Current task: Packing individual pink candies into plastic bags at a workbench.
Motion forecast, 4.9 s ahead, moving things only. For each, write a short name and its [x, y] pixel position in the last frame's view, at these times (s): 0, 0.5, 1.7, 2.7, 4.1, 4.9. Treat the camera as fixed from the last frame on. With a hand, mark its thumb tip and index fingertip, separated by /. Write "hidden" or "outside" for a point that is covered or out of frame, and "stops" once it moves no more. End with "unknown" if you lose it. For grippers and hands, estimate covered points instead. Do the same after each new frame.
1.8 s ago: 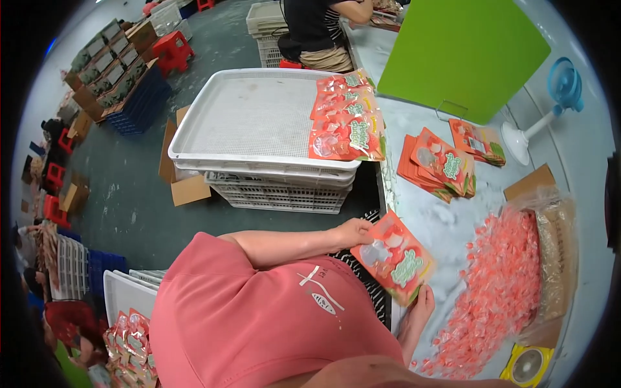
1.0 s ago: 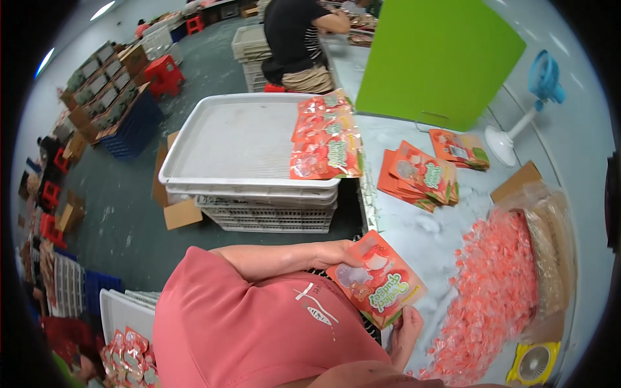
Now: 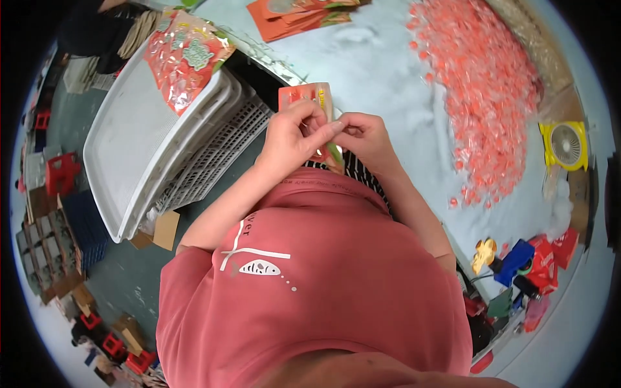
orange printed candy pouch: [310, 114] [332, 128] [380, 76] [379, 86] [337, 159] [311, 157]
left hand: [332, 123]/[321, 125] [338, 133]/[334, 139] [381, 140]/[372, 135] [388, 158]/[382, 153] [333, 154]/[338, 149] [304, 154]/[315, 150]
right hand: [329, 132]/[333, 135] [358, 129]/[362, 129] [367, 127]/[368, 110] [383, 101]/[376, 81] [445, 185]/[464, 174] [433, 153]/[432, 143]

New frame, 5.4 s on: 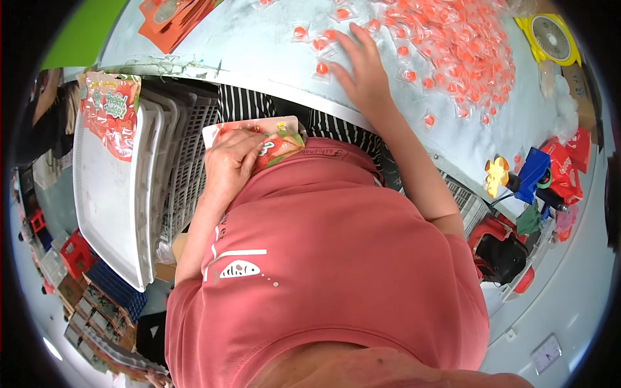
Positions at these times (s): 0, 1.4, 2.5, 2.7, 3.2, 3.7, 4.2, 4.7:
wrapped pink candy: [300, 33] [300, 33] [217, 23] stops
right hand: [334, 62]/[336, 38] [310, 22]/[297, 14] [234, 47]/[233, 15] [282, 4]/outside [318, 15]/[309, 1] [339, 4]/outside [326, 19]/[321, 1] [289, 25]/[295, 1]

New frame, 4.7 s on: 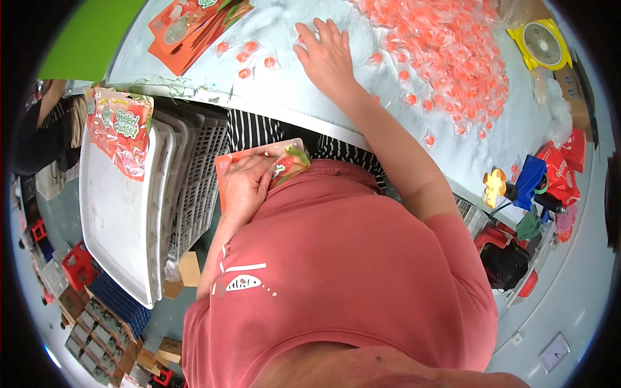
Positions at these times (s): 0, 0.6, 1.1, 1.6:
small bunch of wrapped pink candies: [315, 47] [266, 30] stops
small bunch of wrapped pink candies: hidden [384, 76] [363, 69] [361, 68]
right hand: [294, 50]/[299, 26] [362, 55]/[362, 44] [400, 69]/[397, 55] [355, 79]/[368, 41]

